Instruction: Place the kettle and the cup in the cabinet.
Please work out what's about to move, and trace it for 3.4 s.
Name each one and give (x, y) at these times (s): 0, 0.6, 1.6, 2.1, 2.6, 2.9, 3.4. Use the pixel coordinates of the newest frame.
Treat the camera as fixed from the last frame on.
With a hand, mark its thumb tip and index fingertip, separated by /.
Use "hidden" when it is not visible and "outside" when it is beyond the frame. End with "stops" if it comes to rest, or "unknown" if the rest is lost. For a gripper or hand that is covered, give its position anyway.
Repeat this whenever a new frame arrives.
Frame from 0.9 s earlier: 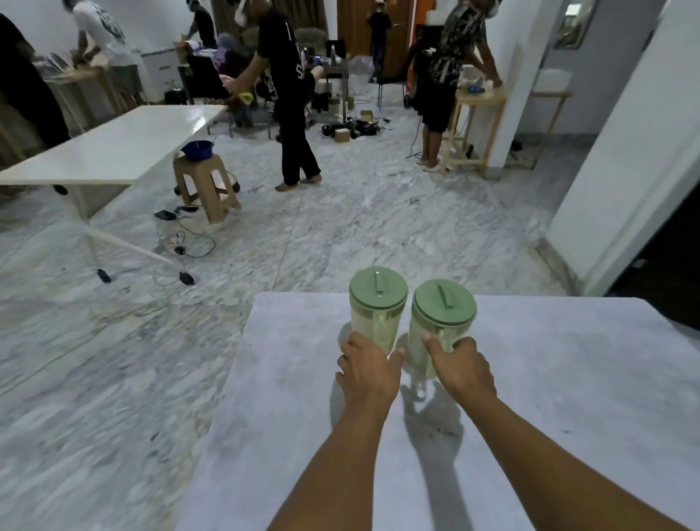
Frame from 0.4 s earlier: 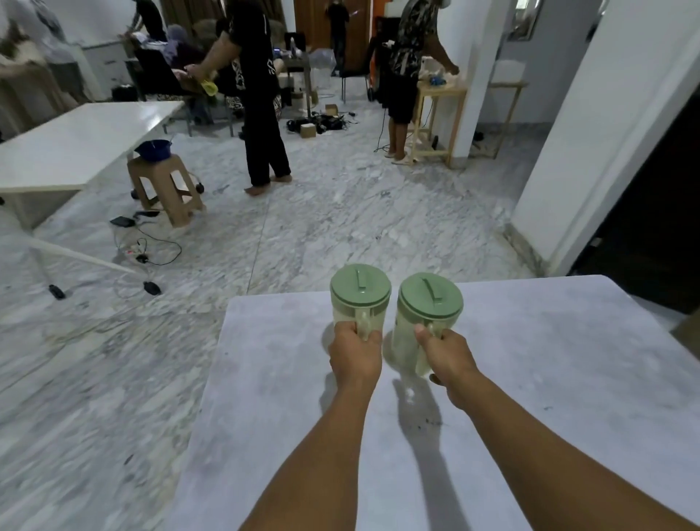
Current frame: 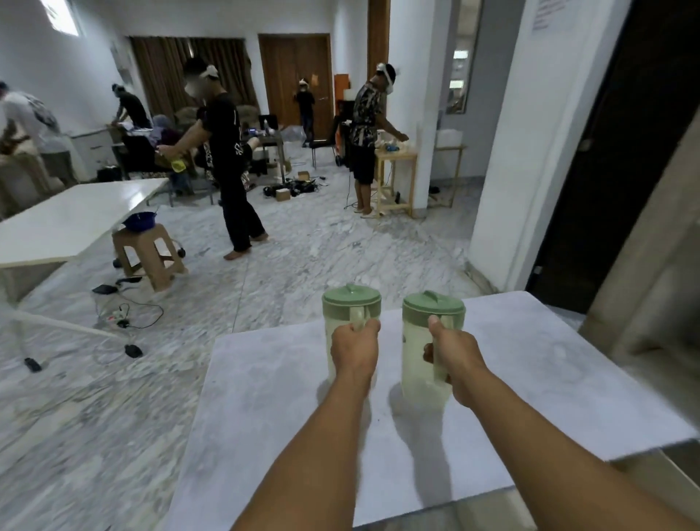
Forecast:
translucent pitcher with green lid: (350, 331) outside hidden outside outside outside outside
translucent pitcher with green lid: (430, 345) outside hidden hidden outside outside hidden
left hand: (377, 324)/(378, 332) outside unknown
right hand: (433, 317)/(427, 339) outside unknown

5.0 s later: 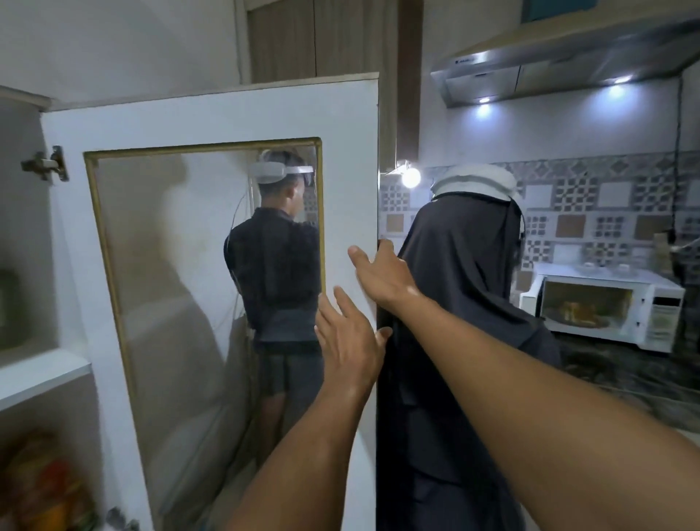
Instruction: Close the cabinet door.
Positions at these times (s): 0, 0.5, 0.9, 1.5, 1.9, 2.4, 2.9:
wood-framed glass cabinet door: (224, 339) (220, 355) (101, 400) outside outside outside outside
left hand: (384, 323)/(333, 286) (377, 343)/(320, 303) (263, 435)/(182, 386) unknown
right hand: (358, 244)/(380, 240) (345, 256)/(356, 255) (168, 320)/(214, 315) unknown

